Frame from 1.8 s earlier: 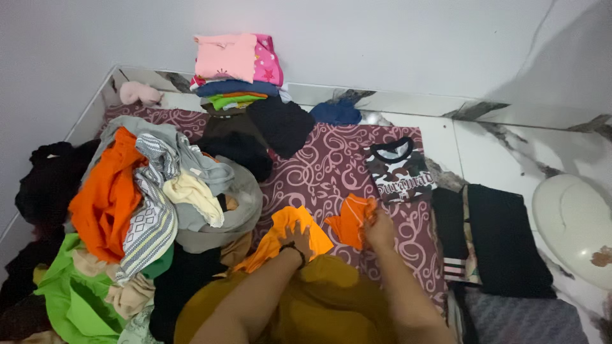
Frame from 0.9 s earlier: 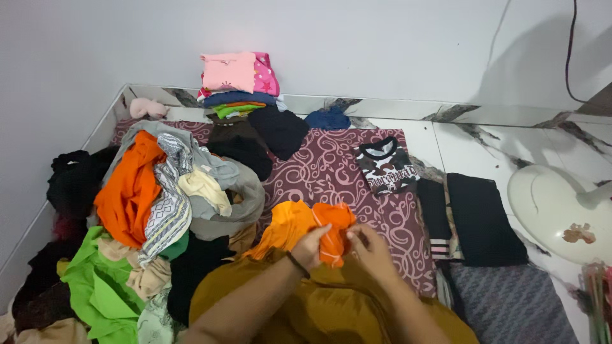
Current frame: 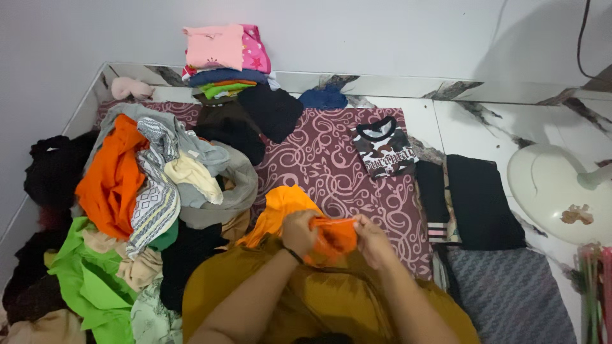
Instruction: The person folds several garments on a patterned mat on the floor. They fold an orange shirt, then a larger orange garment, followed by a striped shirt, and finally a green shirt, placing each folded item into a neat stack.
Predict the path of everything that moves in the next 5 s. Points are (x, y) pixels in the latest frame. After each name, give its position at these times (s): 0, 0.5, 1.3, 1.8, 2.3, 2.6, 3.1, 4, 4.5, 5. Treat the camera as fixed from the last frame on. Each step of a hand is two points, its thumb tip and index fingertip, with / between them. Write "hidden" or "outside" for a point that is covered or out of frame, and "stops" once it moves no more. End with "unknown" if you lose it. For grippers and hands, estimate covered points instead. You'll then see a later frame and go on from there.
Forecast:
small dark orange tank top: (335, 236) (336, 234) (331, 236) (346, 234) (345, 225) (339, 231) (342, 231) (343, 244) (341, 249) (339, 249)
left hand: (314, 227)/(317, 213) (306, 217)/(313, 213) (317, 235)/(340, 222) (318, 247)/(322, 235) (320, 243)/(325, 238) (314, 222)/(317, 210) (325, 229)/(334, 215) (338, 238)/(337, 228) (335, 236)/(335, 233) (335, 235)/(334, 231)
right hand: (354, 222)/(351, 224) (363, 223)/(367, 214) (342, 245)/(337, 237) (359, 224)/(356, 227) (360, 236)/(350, 228) (360, 238)/(361, 231) (366, 223)/(362, 223) (351, 229)/(348, 229) (348, 238)/(343, 235) (347, 235)/(346, 236)

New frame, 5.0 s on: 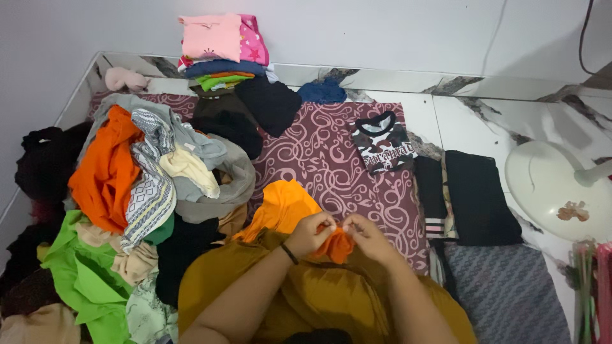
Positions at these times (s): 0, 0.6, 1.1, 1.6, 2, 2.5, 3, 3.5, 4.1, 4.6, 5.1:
small dark orange tank top: (337, 244) (353, 217) (355, 239) (354, 176) (338, 217) (332, 202) (335, 201) (344, 210) (387, 139) (405, 183) (407, 186)
left hand: (333, 229)/(333, 225) (311, 204)/(306, 200) (310, 214)/(307, 205) (303, 195)/(303, 189) (299, 228)/(302, 223) (330, 239)/(328, 208) (331, 212)/(328, 198) (342, 212)/(346, 196) (326, 227)/(317, 203) stops
right hand: (345, 229)/(344, 230) (413, 203)/(411, 206) (404, 225)/(399, 219) (407, 201)/(411, 190) (382, 234)/(377, 228) (341, 231)/(339, 208) (338, 214)/(342, 201) (355, 202)/(343, 202) (406, 141)/(401, 134) (392, 205)/(393, 187) (389, 198)/(391, 181)

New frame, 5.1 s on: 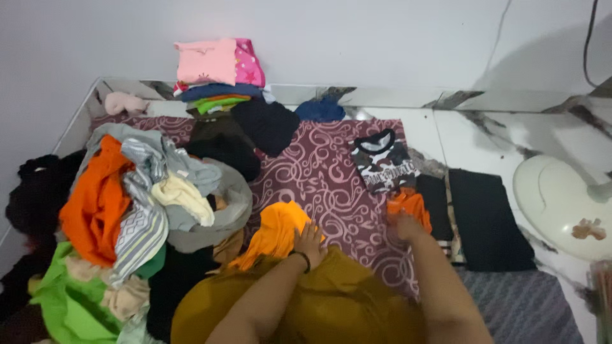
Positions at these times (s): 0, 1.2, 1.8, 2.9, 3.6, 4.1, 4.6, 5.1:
small dark orange tank top: (408, 209) (411, 259) stops
light orange shorts: (275, 231) (277, 202) (288, 218) (289, 227) (339, 252) (355, 266) (340, 288) (344, 261)
left hand: (325, 251)/(319, 226) (274, 179)/(263, 167) (292, 227)/(286, 213) (319, 244)/(324, 232) (293, 212)/(297, 207) (314, 235)/(313, 225) (295, 262)/(286, 248) (293, 232)/(290, 220)
right hand: (391, 219)/(392, 201) (351, 267)/(345, 256) (349, 271)/(343, 262) (350, 255)/(350, 231) (407, 251)/(404, 252) (415, 240)/(427, 240) (421, 218)/(426, 209) (409, 229)/(426, 219)

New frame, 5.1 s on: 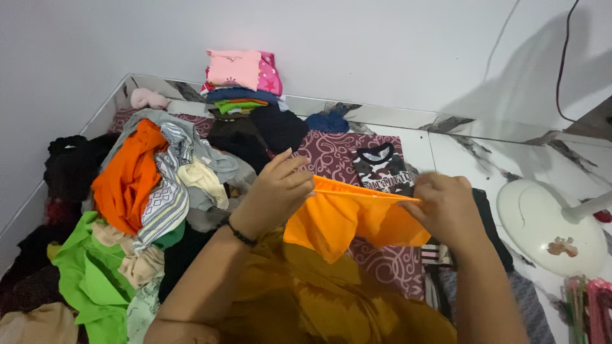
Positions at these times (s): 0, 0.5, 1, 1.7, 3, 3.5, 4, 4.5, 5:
light orange shorts: (351, 217) (339, 227) (327, 240) (365, 207) (356, 178) (336, 227) (334, 213) (336, 212) (339, 212)
left hand: (310, 196)/(310, 185) (300, 169)/(309, 160) (340, 183)/(349, 165) (333, 205)/(333, 198) (321, 163)/(323, 159) (306, 237)/(321, 232) (317, 225)/(315, 230) (307, 254)/(318, 233) (316, 239)/(321, 232)
right hand: (403, 205)/(417, 197) (385, 218)/(375, 205) (358, 233)/(337, 220) (391, 197)/(373, 181) (409, 178)/(391, 157) (327, 293)/(314, 276) (339, 246)/(329, 226) (332, 263)/(327, 239) (349, 251)/(341, 237)

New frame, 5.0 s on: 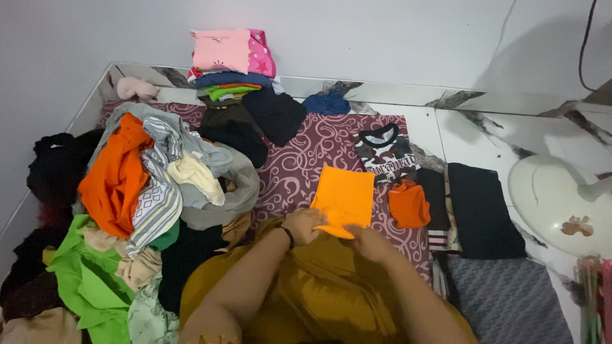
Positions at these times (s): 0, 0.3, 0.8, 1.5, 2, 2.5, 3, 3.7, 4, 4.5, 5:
light orange shorts: (342, 202) (339, 225) (341, 212) (338, 212) (344, 215) (344, 214) (338, 216) (350, 208) (383, 142) (344, 130) (325, 151)
left hand: (319, 232)/(325, 224) (324, 232)/(324, 225) (316, 217)/(318, 195) (330, 227)/(324, 201) (329, 230)/(336, 197) (332, 236)/(332, 197) (332, 238)/(320, 199) (322, 241)/(313, 197) (322, 244)/(315, 197) (322, 244)/(314, 198) (317, 244)/(314, 198)
right hand: (354, 242)/(345, 227) (359, 238)/(354, 231) (362, 215)/(369, 196) (356, 217)/(362, 202) (370, 206)/(371, 204) (338, 214)/(343, 198) (350, 219)/(363, 202) (363, 204)/(365, 209) (395, 154)/(397, 144) (355, 145)/(351, 140) (331, 172)/(336, 163)

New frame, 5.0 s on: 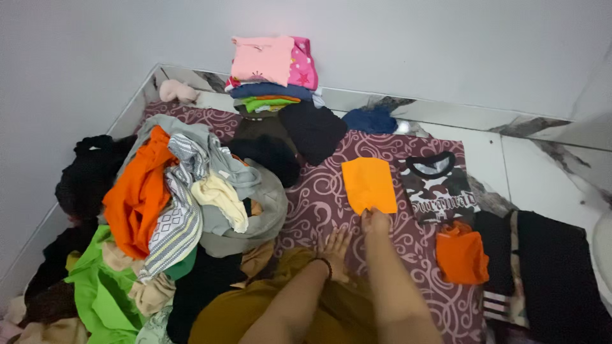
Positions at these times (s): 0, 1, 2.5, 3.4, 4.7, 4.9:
light orange shorts: (369, 185) (369, 206) stops
large orange garment: (140, 194) (140, 194) (99, 170) (249, 264) (253, 262) (249, 266)
left hand: (347, 284)/(349, 231) (320, 225)/(318, 221) (216, 233)/(221, 226) (298, 262)/(298, 254) (310, 261)/(312, 258) (315, 266)/(314, 260)
right hand: (372, 203)/(379, 193) (412, 313)/(404, 311) (419, 300)/(412, 294) (375, 311)/(375, 286) (371, 304)/(374, 290) (386, 296)/(385, 290)

